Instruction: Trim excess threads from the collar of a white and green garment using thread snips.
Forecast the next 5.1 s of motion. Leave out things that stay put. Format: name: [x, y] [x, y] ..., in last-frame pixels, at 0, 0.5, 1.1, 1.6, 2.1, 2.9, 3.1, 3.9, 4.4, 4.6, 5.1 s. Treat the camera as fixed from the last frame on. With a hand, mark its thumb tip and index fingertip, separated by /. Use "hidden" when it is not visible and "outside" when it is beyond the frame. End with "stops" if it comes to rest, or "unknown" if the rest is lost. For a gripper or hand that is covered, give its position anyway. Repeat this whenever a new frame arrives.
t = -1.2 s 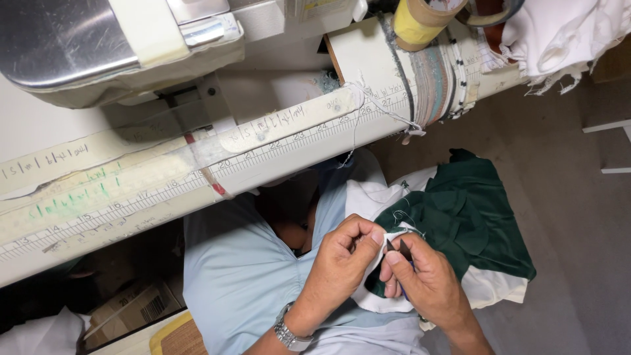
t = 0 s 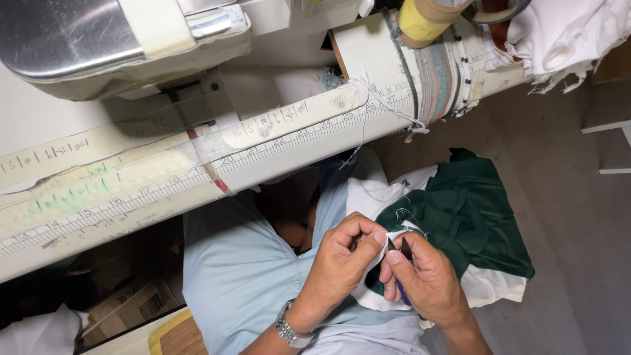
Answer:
white and green garment: [439, 229] [439, 233] [440, 221] [439, 213] [443, 218] [449, 236] [454, 229] [450, 228] [447, 229] [448, 231] [440, 232]
blue-handled thread snips: [397, 264] [409, 271] [437, 258] [453, 249] [440, 253] [426, 273] [484, 270] [451, 265] [441, 301] [415, 287] [411, 285]
left hand: [381, 232]/[382, 244] [381, 245]/[393, 245] [385, 244]/[380, 222] [389, 248]/[385, 225] [394, 250]/[392, 239] [384, 236]/[381, 240] [372, 239]/[369, 242] [402, 262]/[399, 265] [393, 242]/[400, 246] stops
right hand: [390, 252]/[390, 264] [388, 265]/[391, 278] [407, 260]/[417, 232] [421, 242]/[417, 247] [408, 248]/[404, 255] [411, 266]/[414, 256] [458, 252]/[459, 247] [422, 256]/[414, 268] [434, 281]/[414, 264] [407, 272]/[391, 265] [402, 270]/[389, 262]

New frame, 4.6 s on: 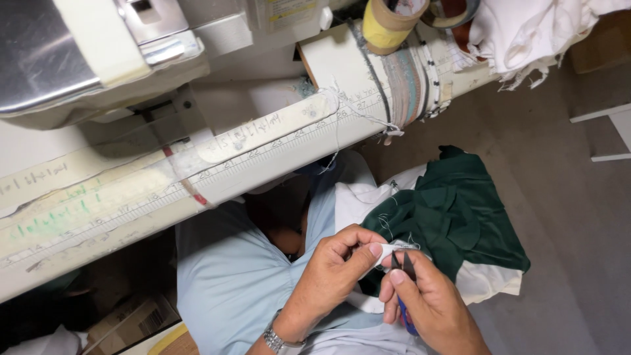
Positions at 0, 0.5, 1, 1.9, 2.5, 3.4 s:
blue-handled thread snips: [405, 286] [401, 284] [422, 257] [455, 264] [464, 267] [458, 267]
left hand: [380, 244]/[385, 251] [377, 242]/[382, 248] [361, 230]/[362, 232] [365, 245]/[365, 245] [384, 254]/[384, 256] [399, 247]/[400, 244]
right hand: [396, 272]/[381, 266] [391, 270]/[378, 262] [397, 262]/[402, 235] [426, 263]/[428, 256] [436, 257]/[427, 257] [459, 251]/[449, 228]

